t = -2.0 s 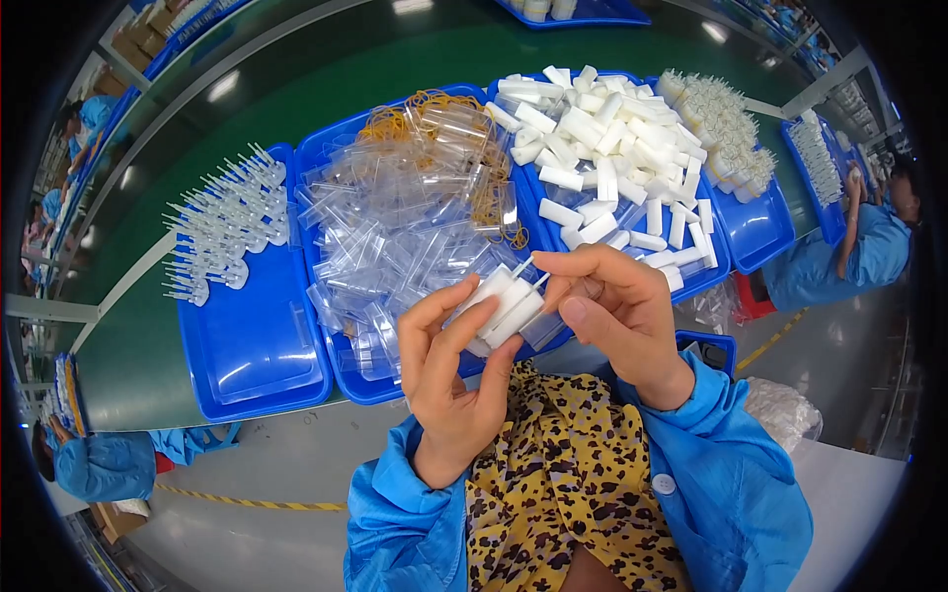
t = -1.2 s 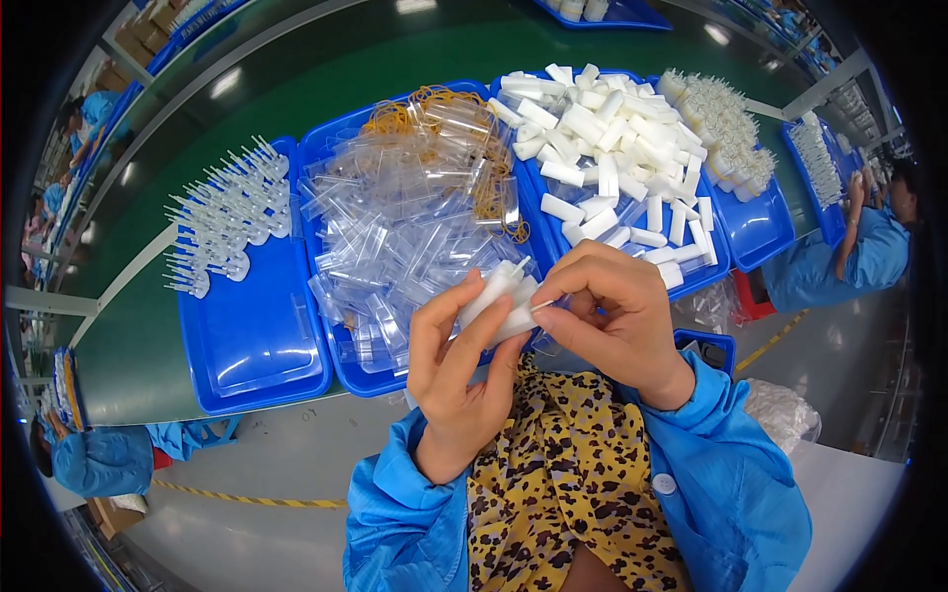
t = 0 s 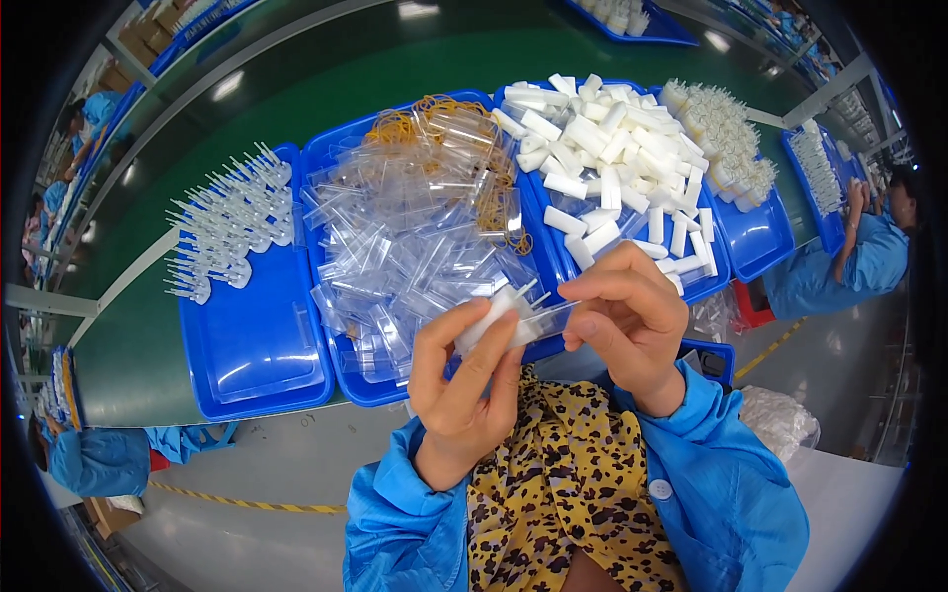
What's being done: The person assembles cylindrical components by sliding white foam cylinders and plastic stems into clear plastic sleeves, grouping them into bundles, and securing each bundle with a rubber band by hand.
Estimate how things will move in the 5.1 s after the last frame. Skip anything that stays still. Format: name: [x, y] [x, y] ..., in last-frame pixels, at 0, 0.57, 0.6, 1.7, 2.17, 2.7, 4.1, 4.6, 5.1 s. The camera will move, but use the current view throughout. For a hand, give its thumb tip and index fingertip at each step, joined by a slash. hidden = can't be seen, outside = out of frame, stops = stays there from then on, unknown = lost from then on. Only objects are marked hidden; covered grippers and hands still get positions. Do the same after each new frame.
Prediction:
white foam bundle on plastic stem base: [498, 321] [520, 313] [519, 314] [410, 322] [431, 328] [466, 328] [491, 340] [496, 335] [486, 331]
clear plastic sleeve: [545, 320] [542, 278] [539, 282] hidden hidden hidden hidden hidden hidden
clear plastic sleeve: hidden hidden hidden hidden hidden [542, 212] [556, 351] [556, 346] [561, 317]
left hand: [511, 346]/[511, 317] [514, 348]/[518, 302] [515, 346]/[518, 302] [404, 365]/[363, 320] [382, 356]/[381, 341] [442, 360]/[408, 336] [524, 363]/[506, 336] [520, 367]/[513, 335] [514, 356]/[504, 317]
right hand: [573, 317]/[563, 287] [520, 353]/[570, 219] [514, 365]/[568, 220] [529, 247]/[525, 229] [519, 223]/[510, 194] [551, 220]/[533, 199] [555, 333]/[553, 329] [551, 336]/[551, 327] [580, 307]/[563, 278]

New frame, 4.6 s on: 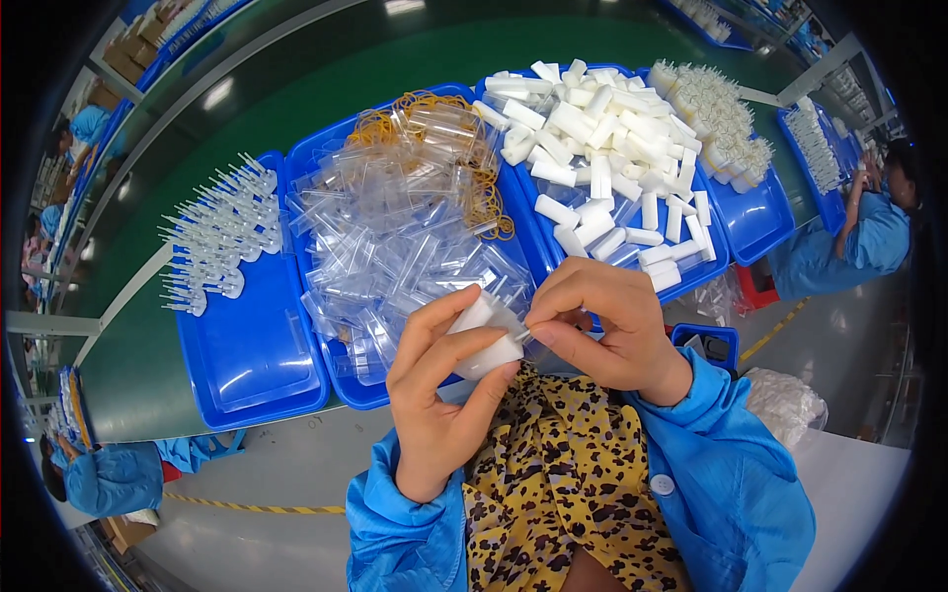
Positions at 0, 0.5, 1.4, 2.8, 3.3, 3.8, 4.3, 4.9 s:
white foam bundle on plastic stem base: [484, 334] [474, 331] [472, 328] [493, 298] [490, 302] [481, 321] [461, 322] [469, 314]
clear plastic sleeve: [545, 343] [549, 314] [533, 309] [509, 295] [503, 300] hidden hidden hidden
clear plastic sleeve: hidden hidden hidden hidden hidden hidden [477, 208] [595, 260]
left hand: [511, 365]/[501, 333] [504, 355]/[491, 316] [501, 348]/[492, 315] [504, 334]/[467, 297] [499, 336]/[456, 294] [496, 351]/[462, 302] [472, 353]/[435, 331] [481, 342]/[451, 334]
right hand: [540, 333]/[539, 325] [568, 303]/[550, 273] [531, 319]/[522, 270] [492, 338]/[523, 238] [498, 335]/[514, 260] [510, 316]/[506, 272] [472, 197]/[475, 178] [598, 200]/[578, 196]

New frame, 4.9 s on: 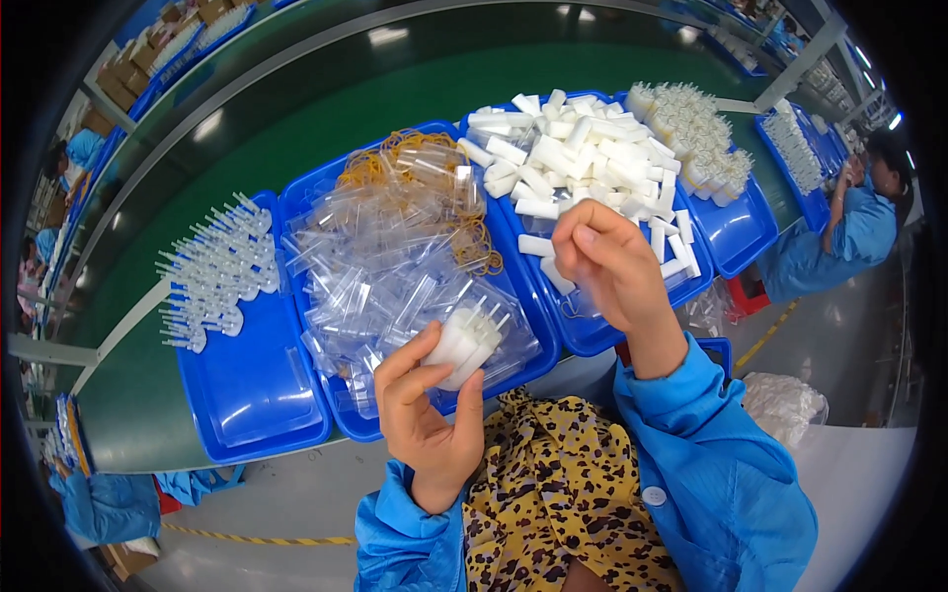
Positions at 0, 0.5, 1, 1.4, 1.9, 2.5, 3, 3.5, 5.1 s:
white foam bundle on plastic stem base: [464, 346] [478, 335] [471, 349] [470, 352] [469, 360] [484, 348] [483, 338] [476, 335] [421, 351]
clear plastic sleeve: [581, 289] [564, 309] [544, 332] [522, 341] [518, 343] [509, 298] [510, 300] [495, 309] hidden
left hand: [476, 372]/[448, 366] [488, 363]/[475, 338] [486, 373]/[461, 347] [491, 374]/[463, 345] [493, 374]/[481, 346] [496, 376]/[479, 340] [490, 365]/[471, 341] [485, 363]/[466, 339] [429, 385]/[372, 345]
right hand: [581, 231]/[562, 228] [514, 349]/[513, 338] [565, 316]/[556, 288] [550, 331]/[542, 300] [549, 335]/[544, 308] [517, 341]/[526, 255] [488, 375]/[520, 252] [483, 374]/[509, 254] [469, 255]/[456, 230]

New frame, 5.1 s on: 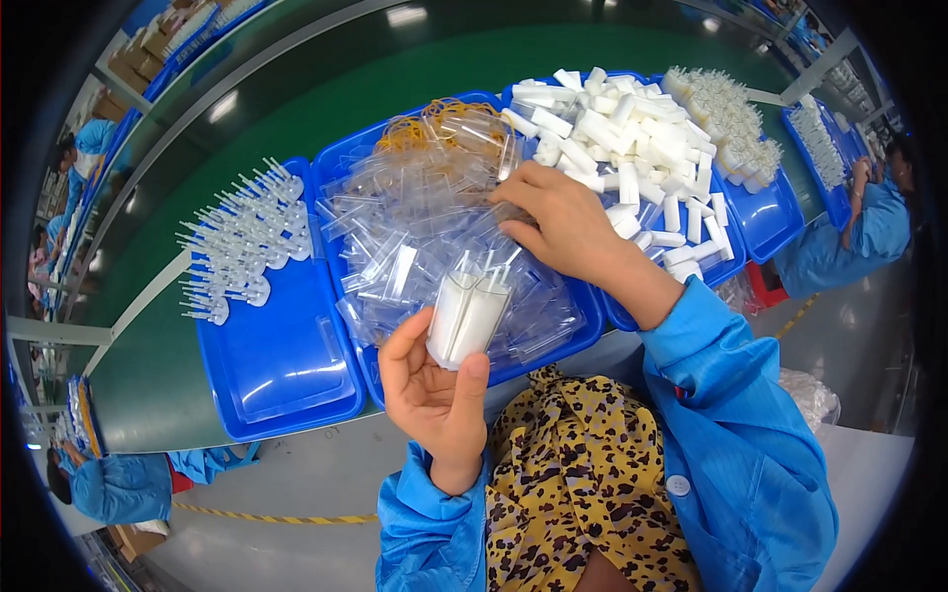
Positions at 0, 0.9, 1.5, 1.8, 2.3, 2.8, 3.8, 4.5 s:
white foam bundle on plastic stem base: [467, 318] [520, 313] [525, 316] [511, 331] [520, 326] [526, 332] [534, 301] [562, 304]
clear plastic sleeve: hidden [595, 240] [584, 331] [578, 307] [578, 302] [570, 305] [545, 289] hidden
left hand: [475, 354]/[414, 312] [534, 348]/[505, 346] [538, 346]/[521, 321] [522, 345]/[497, 317] [530, 342]/[510, 317] [529, 347]/[521, 315] [550, 334]/[490, 310] [584, 361]/[511, 269]
right hand: [508, 226]/[496, 200] [628, 226]/[601, 208] [599, 297]/[571, 298] [602, 285]/[581, 275] [604, 289]/[587, 260] [595, 293]/[583, 262] [548, 338]/[558, 234] [587, 352]/[556, 239]

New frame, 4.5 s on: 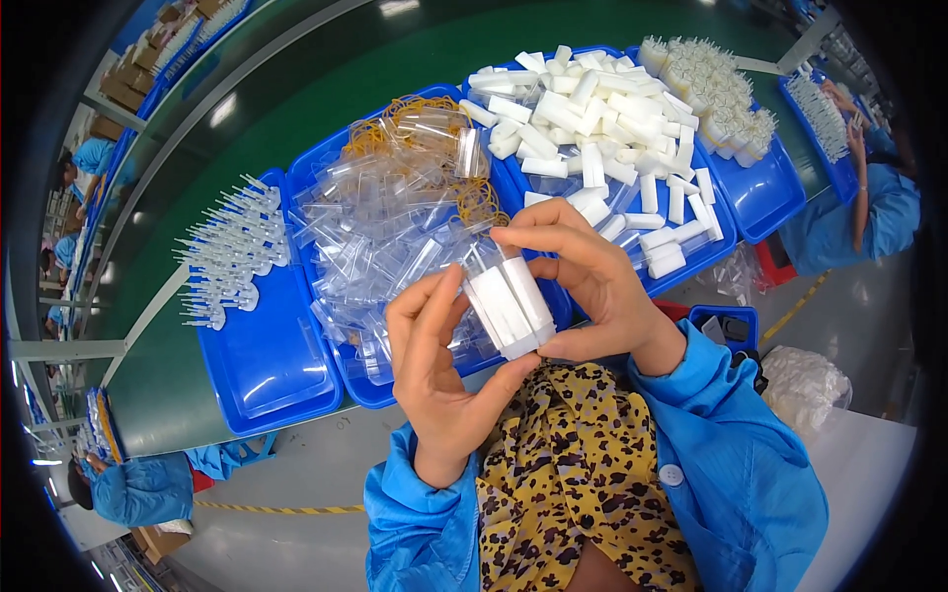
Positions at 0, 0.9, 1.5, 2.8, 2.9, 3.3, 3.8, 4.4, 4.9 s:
white foam bundle on plastic stem base: [508, 302] [546, 284] [512, 320] [386, 321] [395, 327] [393, 315] [396, 313] [415, 297] [444, 306]
yellow rubber band: hidden hidden hidden [465, 166] [435, 228] [527, 192] [580, 174] [528, 157] [419, 278]
left hand: [539, 358]/[452, 269] [580, 355]/[475, 272] [544, 393]/[457, 273] [332, 333]/[379, 267] [338, 334]/[386, 274] [352, 352]/[395, 269] [336, 317]/[391, 265] [390, 317]/[410, 258] [403, 309]/[425, 261]
right hand: [537, 350]/[497, 235] [610, 312]/[523, 215] [531, 355]/[532, 262] [474, 122]/[428, 145] [471, 166]/[420, 174] [531, 186]/[514, 177] [564, 142]/[571, 147] [567, 103]/[545, 118] [470, 336]/[438, 251]

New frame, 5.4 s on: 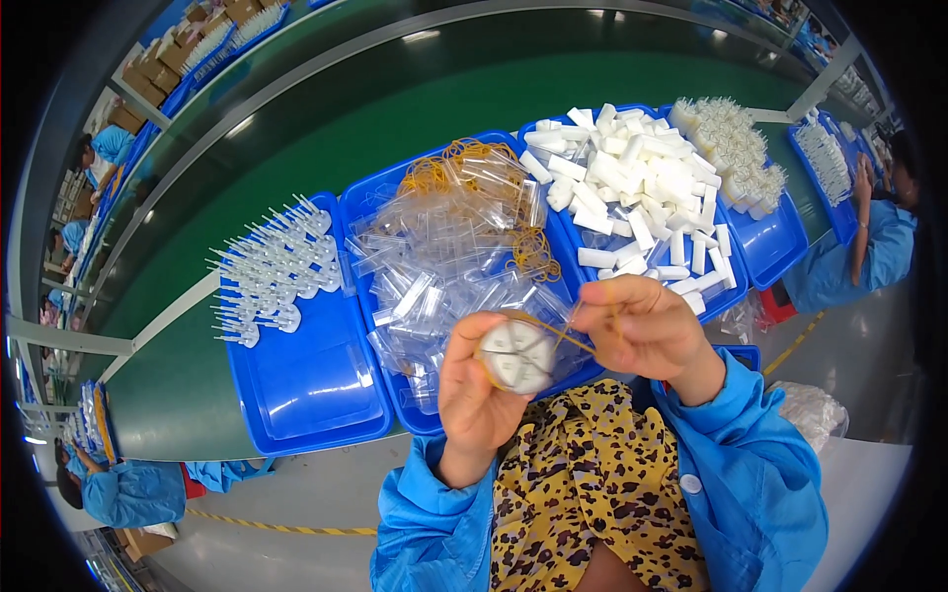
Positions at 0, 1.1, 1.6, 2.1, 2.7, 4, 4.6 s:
white foam bundle on plastic stem base: [517, 357] [529, 346] [565, 338] [562, 344] [582, 323] hidden hidden
yellow rubber band: [544, 327] [538, 343] [557, 327] [540, 323] [559, 340] hidden hidden
plastic base with thin stems: hidden hidden hidden hidden [305, 311] [279, 320] [293, 308]
left hand: [466, 365]/[495, 309] [501, 349]/[507, 302] [530, 342]/[530, 332] [522, 329]/[523, 332] [577, 357]/[553, 299] [283, 333]/[269, 330] [287, 323]/[277, 306]
right hand: [627, 325]/[565, 275] [547, 392]/[551, 317] [569, 361]/[565, 309] [568, 362]/[562, 318] [566, 375]/[563, 293] [707, 243]/[706, 228] [632, 250]/[637, 229]

